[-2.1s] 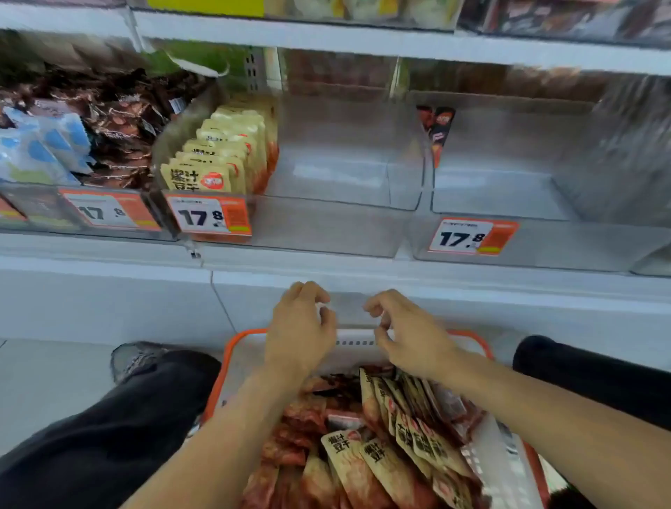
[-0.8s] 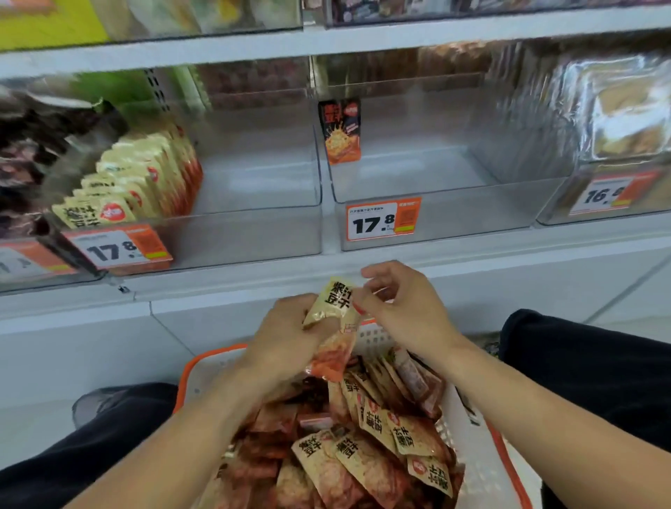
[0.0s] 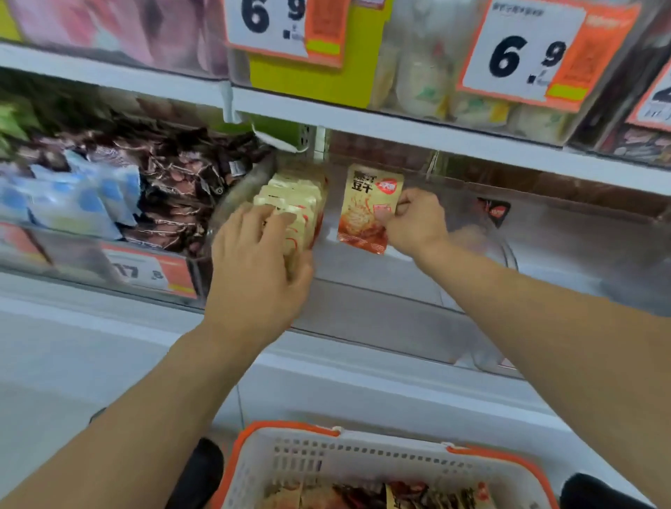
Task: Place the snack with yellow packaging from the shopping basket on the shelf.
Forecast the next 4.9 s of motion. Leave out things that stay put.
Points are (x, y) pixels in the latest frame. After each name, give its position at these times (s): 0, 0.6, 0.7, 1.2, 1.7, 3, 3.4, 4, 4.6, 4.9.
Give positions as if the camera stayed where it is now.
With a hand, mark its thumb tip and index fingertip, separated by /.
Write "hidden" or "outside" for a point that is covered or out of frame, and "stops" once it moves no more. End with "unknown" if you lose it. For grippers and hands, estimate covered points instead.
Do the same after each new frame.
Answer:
yellow dried tofu snack packet: (369, 209) (349, 202) (347, 202) (348, 199) (348, 199) (348, 199) (348, 199) (348, 199) hidden hidden
yellow dried tofu snack packet: hidden hidden hidden hidden hidden outside (405, 446) (370, 222) (347, 203) (347, 204)
left hand: (302, 256)/(288, 230) (308, 265)/(297, 240) (308, 266)/(298, 240) (306, 265)/(300, 240) (396, 436)/(400, 426) outside (409, 469)/(414, 428) (311, 296)/(293, 242) (301, 295)/(289, 240) (302, 296)/(291, 241)
right hand: (375, 212)/(382, 210) (353, 199)/(374, 209) (356, 198)/(372, 208) (365, 204)/(375, 204) (445, 457)/(443, 443) outside (413, 470)/(436, 447) (383, 239)/(399, 228) (348, 208)/(366, 217) (353, 210)/(368, 214)

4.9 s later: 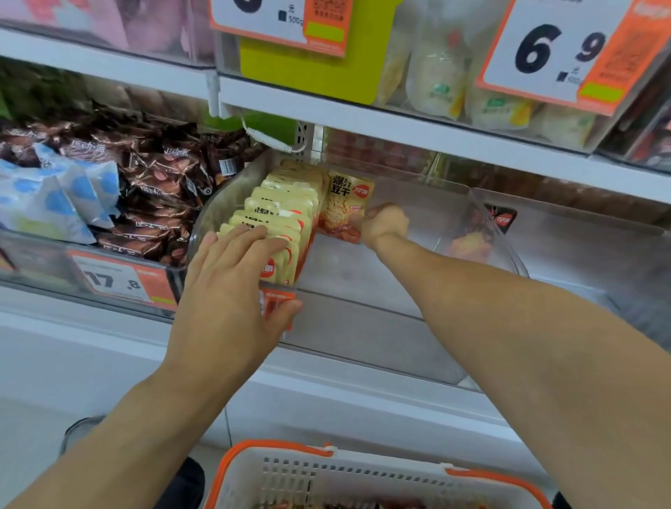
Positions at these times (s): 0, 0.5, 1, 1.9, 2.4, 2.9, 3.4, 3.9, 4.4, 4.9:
yellow dried tofu snack packet: hidden hidden outside outside (452, 446) (395, 233) (351, 212) (345, 210) (338, 211) (338, 211)
left hand: (295, 311)/(285, 250) (303, 313)/(283, 243) outside outside (455, 443)/(455, 442) (348, 303)/(319, 230) (334, 301)/(291, 245) (336, 302)/(292, 246) (332, 304)/(291, 243) (422, 474)/(420, 439)
right hand: (351, 214)/(368, 218) (399, 241)/(412, 232) outside outside (498, 490)/(500, 464) (410, 249)/(439, 233) (351, 219)/(371, 216) (349, 215)/(368, 220) (360, 215)/(380, 221) (482, 493)/(493, 464)

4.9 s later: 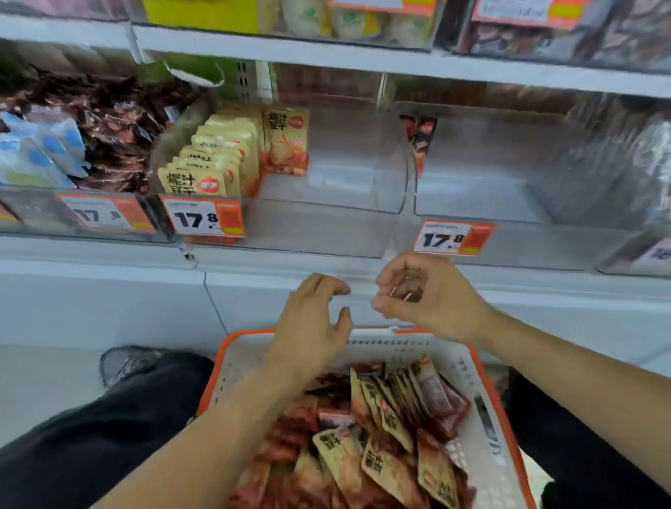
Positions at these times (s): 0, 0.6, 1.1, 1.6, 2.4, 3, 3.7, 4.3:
yellow dried tofu snack packet: (437, 470) (437, 472) (430, 461) (391, 395) (305, 142) (283, 142) stops
left hand: (347, 310)/(347, 292) (387, 473)/(381, 435) (391, 462)/(397, 445) (380, 384)/(391, 383) (242, 197)/(224, 168) (244, 198)/(232, 162) (243, 196)/(231, 162) (225, 179)/(199, 137)
right hand: (374, 303)/(382, 287) outside/(429, 453) (424, 476)/(411, 438) (407, 396)/(406, 394) (319, 155)/(336, 143) (288, 154)/(299, 150) (290, 153)/(300, 152) (302, 143)/(305, 132)

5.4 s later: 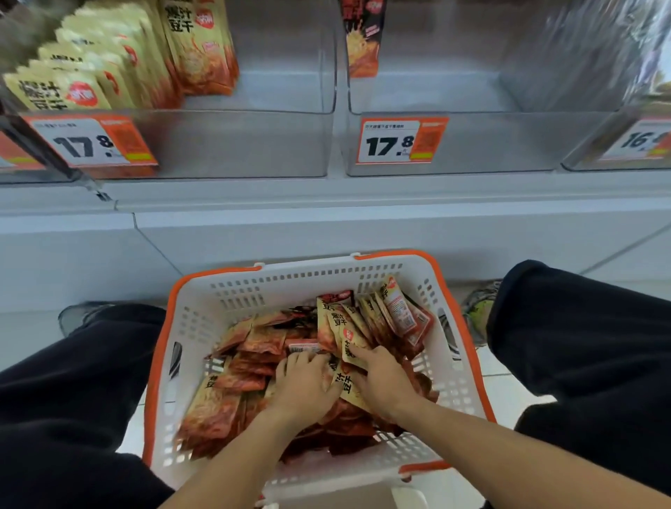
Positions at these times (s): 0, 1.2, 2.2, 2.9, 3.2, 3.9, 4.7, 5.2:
yellow dried tofu snack packet: (352, 386) (252, 209) (197, 48) (191, 32) stops
yellow dried tofu snack packet: hidden hidden hidden hidden (337, 385) (348, 398) (296, 238) (138, 6)
left hand: (341, 377)/(330, 351) (233, 162)/(238, 173) (143, 137)/(102, 72) (139, 104)/(110, 70) (319, 298)/(310, 285) (330, 372)/(329, 362) (284, 237)/(282, 224) (166, 75)/(151, 43)
right hand: (352, 371)/(349, 343) (265, 225)/(262, 190) (205, 60)/(219, 45) (225, 70)/(234, 55) (340, 300)/(341, 290) (348, 410)/(377, 375) (315, 256)/(316, 251) (199, 60)/(202, 36)

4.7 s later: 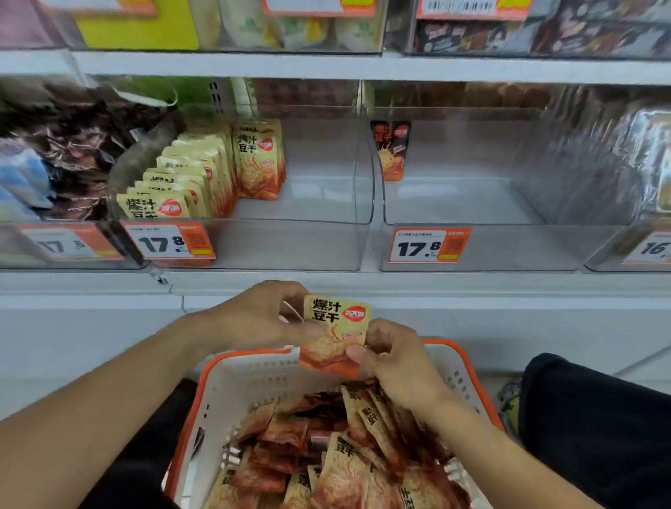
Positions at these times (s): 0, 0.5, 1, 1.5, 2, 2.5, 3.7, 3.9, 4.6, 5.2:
yellow dried tofu snack packet: (334, 335) (239, 170) (255, 159) (249, 164) (254, 165) (254, 165) (254, 165) (254, 165) (254, 165) hidden
yellow dried tofu snack packet: hidden hidden hidden hidden hidden (348, 478) (287, 282) (286, 245) (258, 171) (262, 170)
left hand: (321, 330)/(319, 317) (243, 204)/(237, 184) (208, 237)/(192, 186) (209, 236)/(193, 186) (225, 246)/(229, 238) (339, 452)/(326, 442) (274, 289)/(284, 278) (277, 253)/(279, 241) (210, 228)/(186, 191) (214, 231)/(188, 188)
right hand: (348, 348)/(349, 343) (271, 195)/(276, 179) (267, 175)/(277, 169) (259, 173)/(277, 179) (286, 271)/(285, 268) (370, 483)/(377, 476) (284, 299)/(293, 282) (275, 263)/(281, 242) (257, 184)/(262, 160) (258, 178)/(276, 170)

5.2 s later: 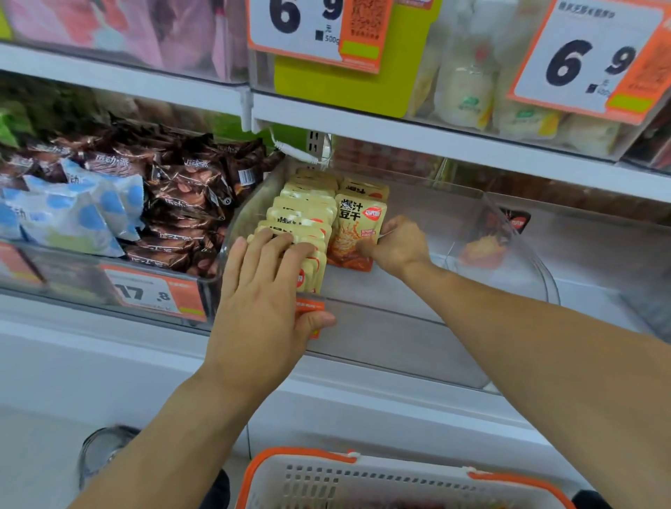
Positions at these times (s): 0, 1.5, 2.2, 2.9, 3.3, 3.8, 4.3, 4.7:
yellow dried tofu snack packet: hidden hidden outside (409, 494) (469, 249) (357, 233) (355, 235) (372, 225)
left hand: (336, 316)/(310, 256) outside outside outside/(422, 477) (373, 307)/(353, 258) (352, 312)/(325, 253) (359, 308)/(330, 251) (345, 302)/(332, 260)
right hand: (356, 244)/(377, 239) outside outside outside/(415, 476) (456, 281)/(495, 256) (360, 250)/(380, 237) (359, 247)/(382, 241) (399, 225)/(415, 219)

